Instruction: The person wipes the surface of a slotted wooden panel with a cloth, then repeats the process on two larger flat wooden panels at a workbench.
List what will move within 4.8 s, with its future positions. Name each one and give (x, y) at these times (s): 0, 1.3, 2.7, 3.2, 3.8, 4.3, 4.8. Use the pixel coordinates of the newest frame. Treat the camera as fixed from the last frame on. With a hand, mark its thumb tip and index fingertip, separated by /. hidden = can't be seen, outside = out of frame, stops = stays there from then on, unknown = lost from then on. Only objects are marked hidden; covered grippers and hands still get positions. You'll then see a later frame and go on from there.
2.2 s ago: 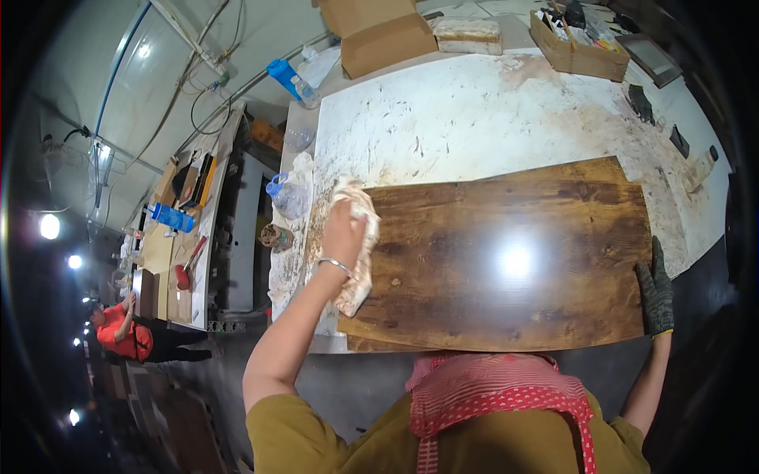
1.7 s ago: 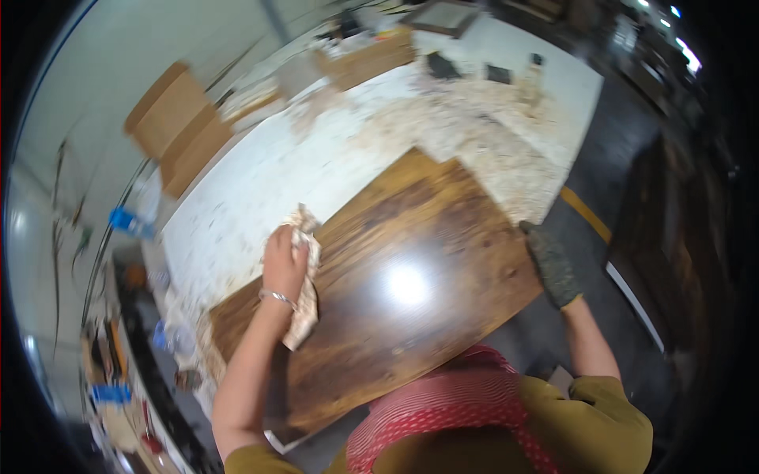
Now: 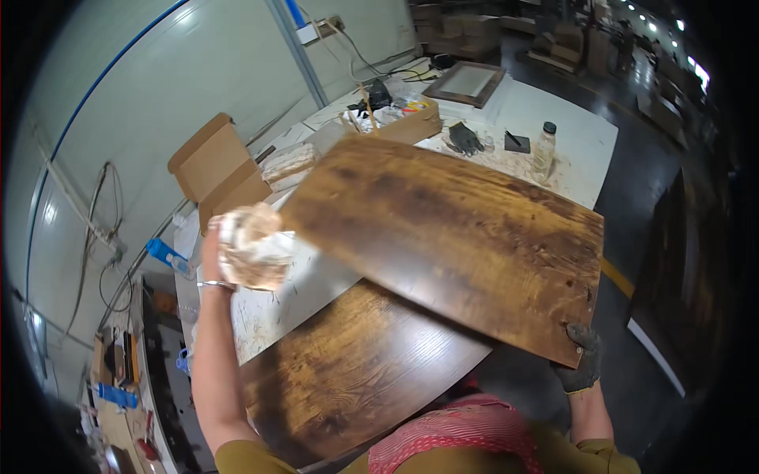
stained white cloth: (255, 246) (374, 352) (266, 408) (230, 403) (169, 438) outside (273, 410)
brown wood-grain panel: (457, 237) (486, 201) stops
brown wood-grain panel: (356, 361) (356, 361) (367, 357) (373, 337) (347, 286) (380, 365) (386, 353)
left hand: (221, 223)/(237, 223) (373, 343)/(362, 323) (238, 375)/(236, 381) (218, 357)/(216, 352) (127, 392)/(122, 381) (238, 456)/(230, 443) (277, 400)/(257, 388)
right hand: (574, 332)/(565, 310) (479, 286)/(474, 259) (476, 270)/(482, 245) (462, 273)/(466, 249) (495, 201)/(486, 175) (533, 281)/(521, 272) (496, 300)/(493, 267)

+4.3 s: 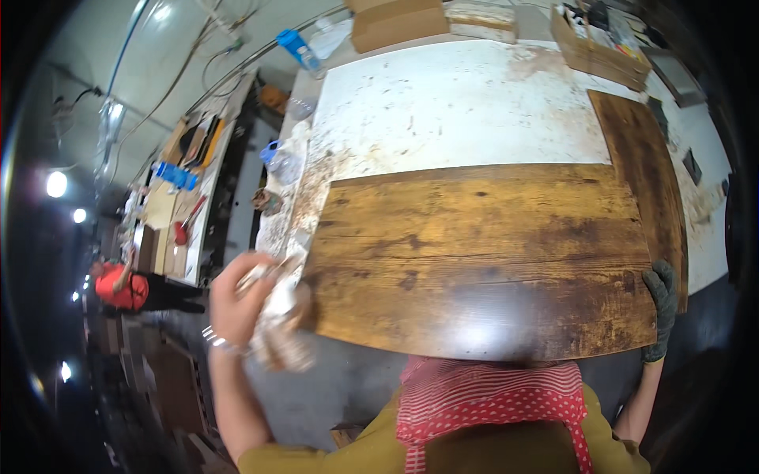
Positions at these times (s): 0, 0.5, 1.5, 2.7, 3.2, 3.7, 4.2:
stained white cloth: (282, 318) (348, 243) (309, 305) (495, 113) (628, 145) (600, 230) (387, 255)
brown wood-grain panel: (486, 261) (496, 252) (496, 250) (610, 223) (648, 251) (649, 203) (651, 199)
left hand: (281, 285)/(281, 265) (359, 235)/(345, 212) (303, 265)/(296, 260) (529, 81)/(505, 88) (643, 118)/(624, 105) (598, 275)/(613, 243) (408, 283)/(403, 256)
right hand: (648, 297)/(649, 280) (617, 284)/(634, 252) (612, 277)/(624, 268) (636, 370)/(641, 357) (614, 387)/(620, 377) (641, 310)/(653, 295) (600, 267)/(610, 236)

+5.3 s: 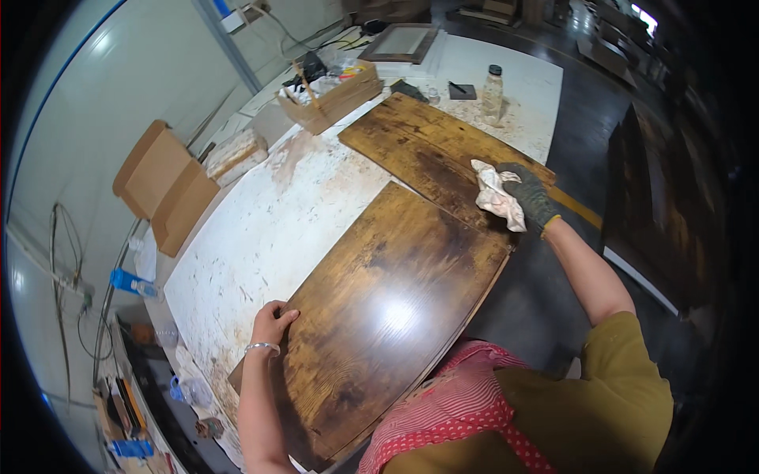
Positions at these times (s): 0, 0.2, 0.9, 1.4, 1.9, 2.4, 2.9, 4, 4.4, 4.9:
stained white cloth: (497, 197) (513, 211) (435, 219) (366, 334) (299, 453) (299, 351) (538, 257) (546, 285) (522, 277) (392, 283)
brown wood-grain panel: (379, 314) (365, 310) (411, 347) (370, 322) (370, 322) (370, 322) (381, 319) (476, 172) (468, 167) (457, 164)
left hand: (294, 313)/(286, 310) (281, 311)/(276, 309) (359, 472)/(360, 436) (423, 412)/(412, 387) (420, 410)/(424, 381) (420, 402)/(402, 376) (396, 405)/(390, 382) (421, 174)/(431, 158) (376, 242)/(364, 219) (296, 351)/(271, 336)
right hand: (499, 179)/(495, 170) (527, 203)/(524, 191) (451, 205)/(438, 196) (397, 311)/(379, 299) (315, 436)/(298, 436) (334, 356)/(313, 347) (530, 234)/(515, 224) (563, 257)/(546, 254) (512, 273)/(499, 263) (411, 295)/(402, 283)

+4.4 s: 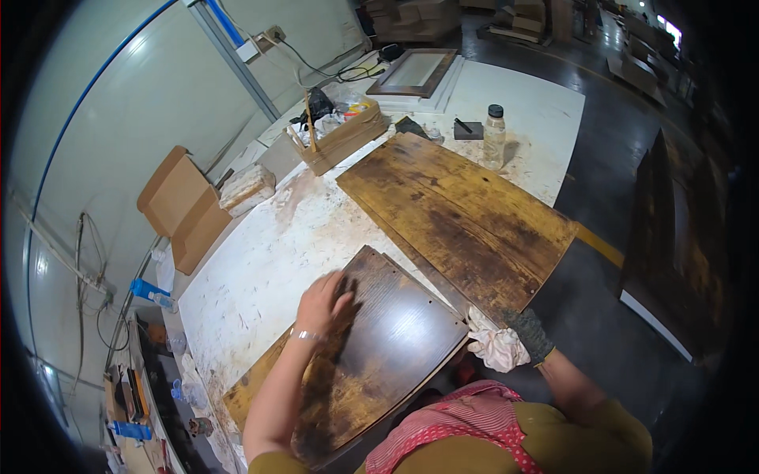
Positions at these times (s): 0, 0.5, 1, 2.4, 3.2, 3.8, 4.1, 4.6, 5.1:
stained white cloth: (498, 344) (345, 344) (283, 397) (456, 293) (345, 316) (270, 328) (250, 426) (374, 322) (483, 346)
brown wood-grain panel: (356, 353) (356, 353) (356, 353) (322, 333) (345, 352) stops
left hand: (349, 297)/(340, 274) (279, 377)/(259, 361) (229, 371)/(231, 356) (252, 325)/(251, 331) (355, 429)/(349, 413) (372, 428)/(363, 405) (377, 428)/(375, 407) (341, 427)/(336, 404) (242, 407)/(228, 402)
right hand: (487, 340)/(478, 325) (358, 359)/(356, 344) (271, 405)/(267, 399) (447, 314)/(443, 299) (366, 338)/(359, 324) (274, 348)/(273, 337) (277, 455)/(270, 451) (398, 349)/(396, 336) (463, 352)/(454, 336)

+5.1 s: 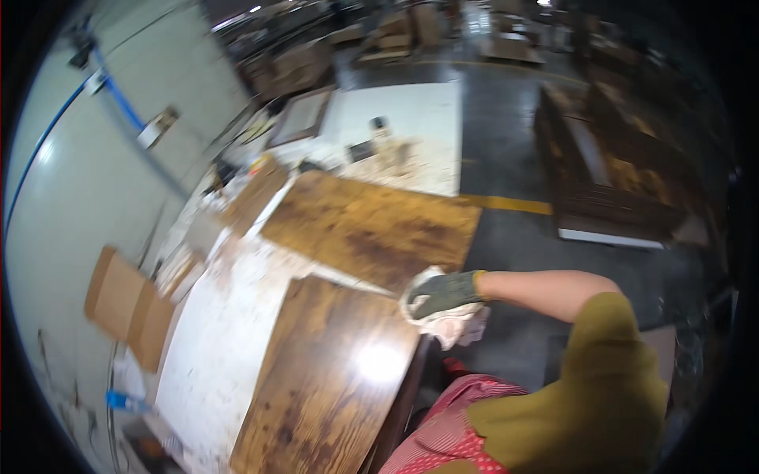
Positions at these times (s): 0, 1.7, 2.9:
stained white cloth: (448, 318) (485, 314) (253, 448)
brown wood-grain panel: (326, 385) (370, 233) (311, 281)
left hand: outside (265, 345)/(244, 331) (219, 461)/(228, 446)
right hand: (433, 331)/(418, 322) (466, 318)/(469, 321) (269, 459)/(258, 451)

